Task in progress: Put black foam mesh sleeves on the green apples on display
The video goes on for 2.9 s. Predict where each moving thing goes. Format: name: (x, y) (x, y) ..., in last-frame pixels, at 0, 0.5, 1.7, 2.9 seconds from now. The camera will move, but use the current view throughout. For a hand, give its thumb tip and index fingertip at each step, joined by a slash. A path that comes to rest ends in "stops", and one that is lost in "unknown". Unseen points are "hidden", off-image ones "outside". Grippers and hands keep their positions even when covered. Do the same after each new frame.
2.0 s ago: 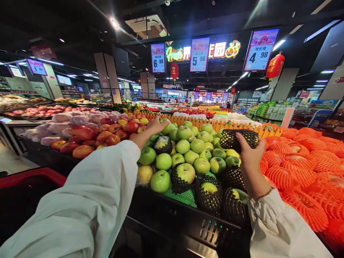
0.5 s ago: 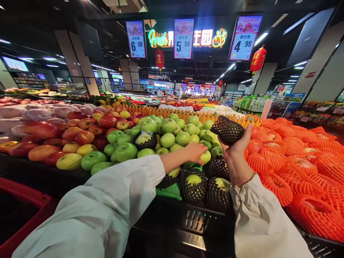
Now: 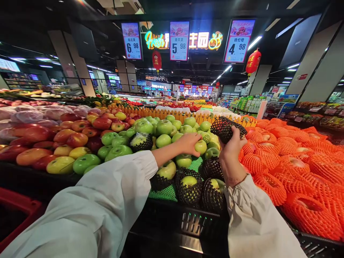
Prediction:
green apple in black mesh sleeve: (227, 130) (212, 135) (200, 156) (212, 153)
green apple: (200, 147) (187, 126) (174, 119) (195, 163)
left hand: (198, 154)/(201, 140) (188, 135)/(186, 119) (180, 130)/(173, 108) (193, 172)/(200, 156)
right hand: (233, 127)/(239, 132) (203, 136)/(219, 128) (197, 170)/(195, 150) (204, 136)/(205, 143)

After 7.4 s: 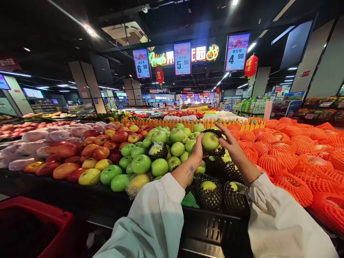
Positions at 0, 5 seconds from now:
green apple: (210, 141) (216, 171)
black foam mesh sleeve: (218, 140) (216, 179)
right hand: (215, 141)/(213, 126) (206, 147)/(208, 144)

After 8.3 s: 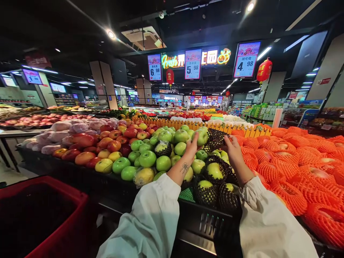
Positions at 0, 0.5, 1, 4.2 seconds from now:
black foam mesh sleeve: (216, 140) (213, 144) (209, 144) (230, 145)
green apple: (200, 136) (200, 140) (204, 142) (234, 143)
left hand: (198, 133)/(201, 137) (207, 139)/(199, 137) (204, 135)/(203, 135) unknown
right hand: (223, 135)/(226, 138) (213, 150)/(213, 148) (207, 154)/(208, 140) (224, 143)/(236, 139)

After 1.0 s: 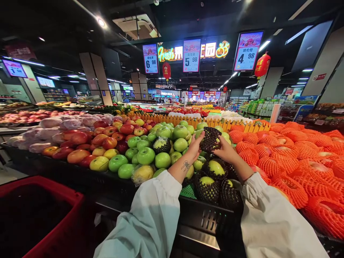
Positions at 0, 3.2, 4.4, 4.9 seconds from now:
black foam mesh sleeve: (210, 140) (231, 141) (231, 140) (245, 137)
green apple: (204, 138) (235, 138) (236, 138) (252, 137)
right hand: (208, 150)/(209, 136) (224, 138)/(237, 134) (224, 136)/(235, 133) (246, 131)/(255, 135)

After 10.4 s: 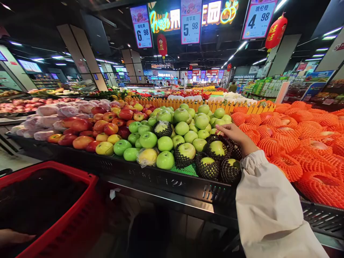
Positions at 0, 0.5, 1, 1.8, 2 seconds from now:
black foam mesh sleeve: hidden hidden (84, 128) (187, 134) (187, 135)
right hand: (213, 127)/(216, 136) (210, 135)/(219, 141) (212, 147)/(214, 144) (216, 163)/(209, 141) (217, 161)/(209, 145)

